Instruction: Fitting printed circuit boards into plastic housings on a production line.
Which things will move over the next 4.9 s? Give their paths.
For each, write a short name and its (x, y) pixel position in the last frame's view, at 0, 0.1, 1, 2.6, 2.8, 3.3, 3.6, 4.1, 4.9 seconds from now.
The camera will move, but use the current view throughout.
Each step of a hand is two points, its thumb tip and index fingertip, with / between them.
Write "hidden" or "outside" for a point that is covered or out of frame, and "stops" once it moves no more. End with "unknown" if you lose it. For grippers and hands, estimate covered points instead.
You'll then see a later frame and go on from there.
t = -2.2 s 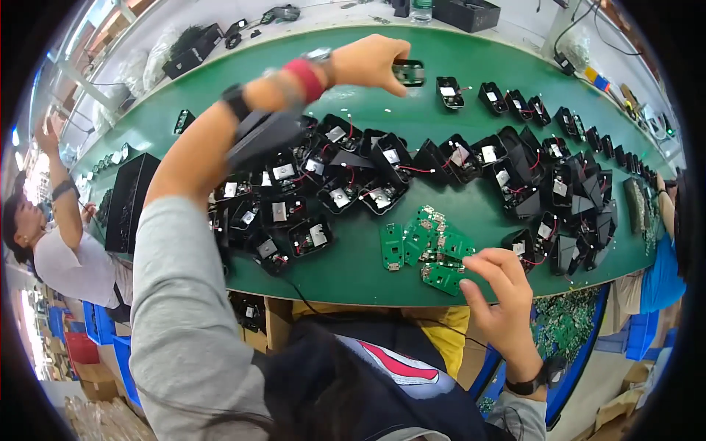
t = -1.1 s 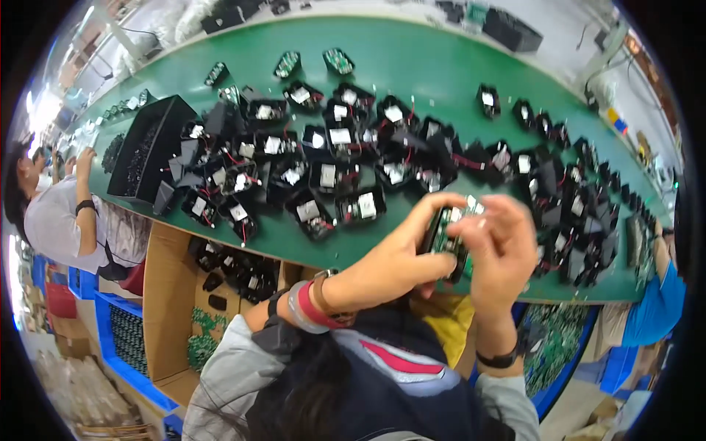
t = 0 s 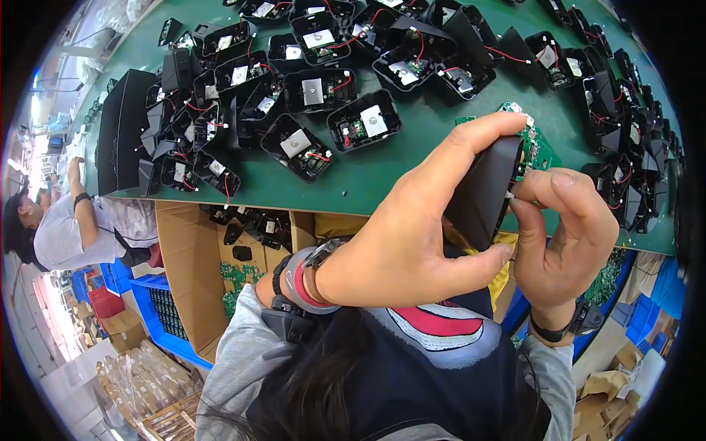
black plastic housing with fitted green board: (488, 190) (488, 190) (499, 180) (497, 57) outside outside outside outside hidden
black plastic housing with wire: outside outside outside outside outside outside outside (522, 212) (506, 184)
green printed circuit board: (576, 207) (576, 207) (576, 207) (576, 207) (576, 207) (576, 207) (572, 208) (582, 232) (522, 210)
left hand: (500, 259)/(508, 121) (501, 255)/(507, 124) (492, 222)/(505, 124) (491, 91)/(512, 46) outside outside outside (513, 156)/(521, 157) (486, 191)/(510, 182)
right hand: (513, 201)/(540, 177) (514, 201)/(530, 177) (509, 188)/(521, 175) (544, 238)/(551, 232) (533, 241)/(539, 235) (578, 264)/(583, 260) (569, 233)/(584, 217) (608, 208)/(603, 193) (550, 158)/(541, 152)

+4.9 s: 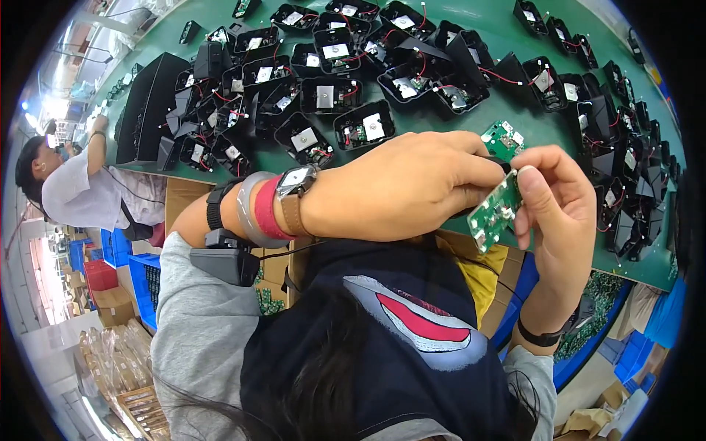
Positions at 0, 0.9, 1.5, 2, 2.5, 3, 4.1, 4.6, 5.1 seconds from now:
black plastic housing with wire: (477, 182) (493, 201) (497, 185) (498, 171) (496, 175) (494, 176) (491, 191) (490, 206) (495, 194)
green printed circuit board: (495, 211) (499, 192) (512, 198) (518, 194) (508, 197) (500, 183) (484, 194) (496, 215) (494, 193)
left hand: (466, 195)/(490, 189) (492, 211)/(506, 182) (493, 224)/(513, 184) (493, 218)/(515, 169) (486, 214)/(508, 177) (497, 215)/(511, 178) (487, 205)/(499, 155) (489, 230)/(504, 168) (468, 202)/(496, 152)
right hand: (525, 165)/(518, 160) (514, 205)/(523, 194) (508, 216)/(523, 202) (522, 210)/(533, 196) (520, 204)/(551, 174) (513, 203)/(530, 180) (481, 188)/(501, 166) (505, 195)/(515, 185) (486, 211)/(501, 165)

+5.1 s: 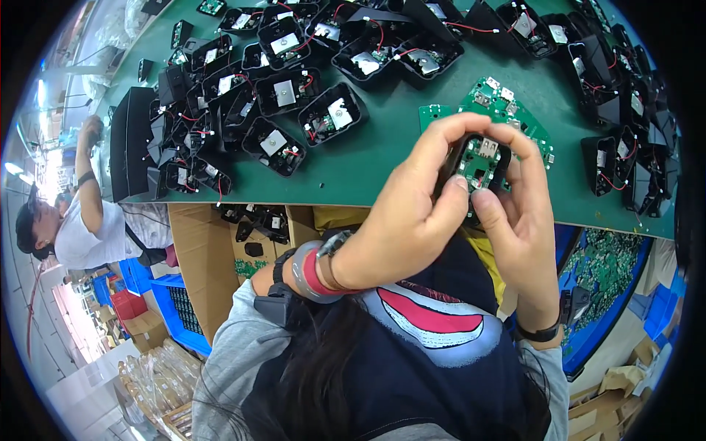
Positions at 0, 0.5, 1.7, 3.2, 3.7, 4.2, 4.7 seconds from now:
black plastic housing with wire: (477, 174) outside outside hidden hidden hidden hidden
green printed circuit board: (479, 171) outside outside hidden hidden hidden hidden
black plastic housing with wire: hidden outside (350, 60) (483, 155) (475, 165) (491, 149) (478, 144)
green printed circuit board: hidden hidden (504, 172) (494, 116) (507, 146) (514, 151) (510, 141)
left hand: (452, 185)/(475, 121) outside outside (498, 146)/(501, 138) (494, 189)/(499, 151) (498, 175)/(502, 150) (490, 172)/(494, 127)
right hand: (476, 190)/(485, 134) (491, 208)/(509, 159) (519, 204)/(523, 182) (507, 136)/(517, 125) (537, 165)/(540, 153) (541, 173)/(547, 163) (533, 169)/(538, 158)

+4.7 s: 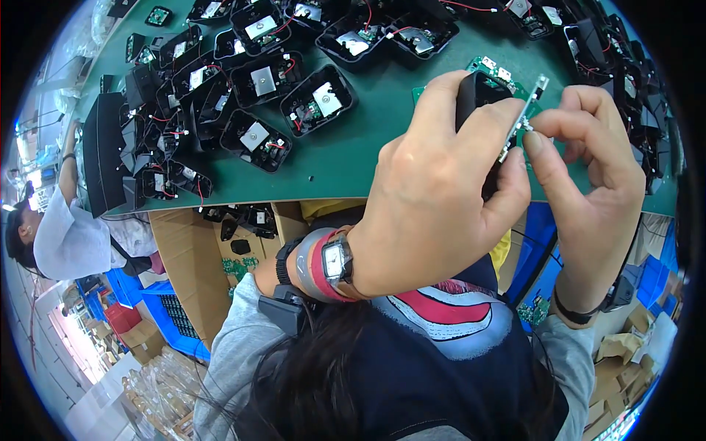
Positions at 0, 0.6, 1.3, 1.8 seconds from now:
black plastic housing with wire: (483, 121) (472, 116) (482, 143) (476, 145)
green printed circuit board: (523, 119) (516, 105) (518, 124) (512, 128)
left hand: (503, 152)/(508, 104) (492, 147)/(503, 103) (508, 175)/(517, 127) (500, 169)/(508, 127)
right hand: (544, 149)/(551, 138) (527, 134)/(534, 115) (529, 147)/(539, 129) (517, 156)/(528, 149)

